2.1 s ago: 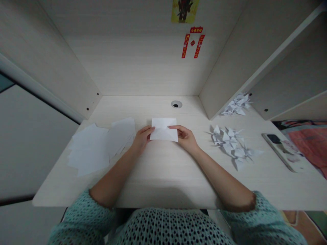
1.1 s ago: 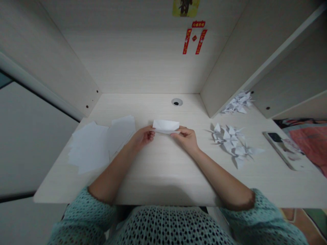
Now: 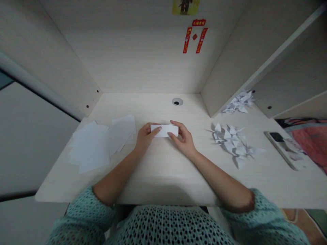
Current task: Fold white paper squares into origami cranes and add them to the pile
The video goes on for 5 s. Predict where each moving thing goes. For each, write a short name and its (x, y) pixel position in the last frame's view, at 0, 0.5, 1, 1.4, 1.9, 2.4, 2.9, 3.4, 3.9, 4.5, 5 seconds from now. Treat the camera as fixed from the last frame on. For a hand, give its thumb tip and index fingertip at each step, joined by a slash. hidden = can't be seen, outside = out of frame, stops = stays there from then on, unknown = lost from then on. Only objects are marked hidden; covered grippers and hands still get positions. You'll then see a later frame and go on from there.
right hand: (170, 134)/(171, 123) (169, 133)/(167, 129) (170, 132)/(167, 130) (170, 133)/(167, 130) (169, 133)/(169, 128) (170, 132)/(169, 130) (169, 133)/(172, 122) (169, 134)/(171, 125) (166, 136)/(166, 136) (165, 135)/(169, 142) (170, 131)/(169, 135)

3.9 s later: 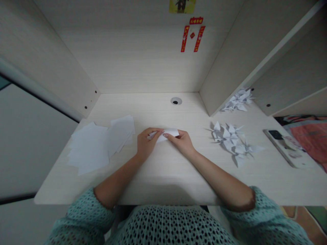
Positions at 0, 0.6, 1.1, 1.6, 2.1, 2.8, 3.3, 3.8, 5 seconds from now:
white paper square: (163, 135) (165, 131) (164, 130) (162, 136) (161, 140) (159, 141) (159, 143) (151, 136) (155, 139)
left hand: (162, 131)/(162, 131) (159, 129)/(159, 129) (160, 129)/(159, 131) (166, 134)/(165, 133) (165, 134)/(163, 137) (164, 132)/(162, 134) (163, 132)/(161, 134) (153, 123)/(152, 127) (157, 126)/(156, 128)
right hand: (165, 135)/(165, 136) (164, 135)/(168, 141) (169, 131)/(168, 135) (168, 132)/(167, 137) (165, 136)/(165, 141) (163, 138)/(164, 142) (162, 139)/(164, 144) (159, 143)/(161, 148) (162, 145)/(167, 153)

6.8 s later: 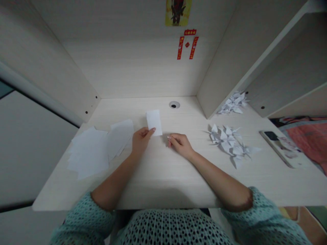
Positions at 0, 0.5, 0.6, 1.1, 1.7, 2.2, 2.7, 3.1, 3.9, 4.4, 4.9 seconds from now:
white paper square: (154, 122) (165, 133) (165, 132) (160, 127) (163, 134) (164, 130) (164, 130) (161, 128) (166, 126) (166, 126) (165, 131)
left hand: (156, 130)/(156, 133) (161, 136)/(160, 135) (160, 134)/(159, 133) (155, 128)/(159, 129) (162, 136)/(161, 139) (157, 132)/(156, 135) (155, 131)/(156, 132) (153, 129)/(154, 131) (158, 134)/(154, 121) (159, 132)/(160, 134) (163, 136)/(155, 121)
right hand: (168, 137)/(169, 146) (171, 130)/(172, 131) (172, 130)/(173, 131) (170, 134)/(168, 128) (162, 142)/(166, 133) (174, 129)/(173, 130) (174, 129)/(173, 128) (174, 132)/(168, 130) (173, 129)/(175, 132) (174, 128)/(175, 133) (171, 132)/(175, 126)

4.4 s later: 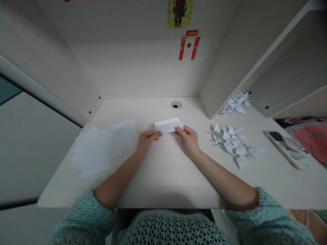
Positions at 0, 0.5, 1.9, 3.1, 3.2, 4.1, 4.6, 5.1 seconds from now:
white paper square: (168, 125) (166, 130) (165, 138) (166, 137) (165, 136) (163, 135) (166, 135) (168, 129)
left hand: (161, 132)/(162, 134) (164, 136)/(156, 121) (162, 134)/(164, 130) (163, 135)/(163, 130) (161, 134)/(161, 129) (160, 132)/(160, 128) (162, 133)/(157, 123) (168, 138)/(165, 131)
right hand: (176, 128)/(177, 133) (172, 131)/(177, 125) (170, 135)/(170, 127) (171, 131)/(171, 125) (169, 133)/(170, 128) (164, 138)/(168, 144) (165, 138)/(168, 143) (169, 133)/(171, 141)

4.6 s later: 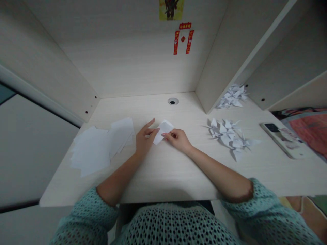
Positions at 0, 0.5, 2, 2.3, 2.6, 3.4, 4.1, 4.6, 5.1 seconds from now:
white paper square: (163, 131) (165, 125) (164, 125) (164, 124) (163, 125) (165, 125) (165, 129) (163, 130) (162, 129)
left hand: (159, 130)/(154, 121) (165, 135)/(162, 128) (163, 131)/(161, 134) (162, 130)/(161, 131) (162, 130)/(160, 131) (162, 132)/(163, 134) (159, 129)/(159, 129) (161, 133)/(157, 136) (156, 127)/(154, 133)
right hand: (163, 135)/(166, 140) (166, 130)/(168, 138) (170, 126)/(170, 132) (173, 124)/(169, 131) (176, 124)/(169, 133) (164, 133)/(165, 136) (162, 137)/(165, 141) stops

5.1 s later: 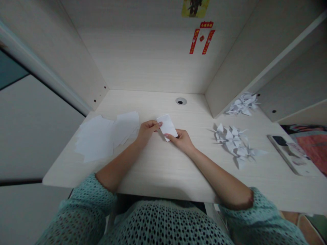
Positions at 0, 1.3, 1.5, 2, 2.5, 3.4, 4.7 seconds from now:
left hand: (162, 123)/(159, 129) (159, 120)/(156, 128) (158, 120)/(156, 127) (156, 119)/(153, 129) (154, 119)/(152, 130) (152, 119)/(151, 130) (158, 125)/(160, 129)
right hand: (165, 135)/(168, 140) (165, 136)/(169, 140) (165, 136)/(169, 141) (165, 137)/(168, 141) (164, 138)/(167, 142) (163, 138)/(165, 142) (172, 126)/(168, 130)

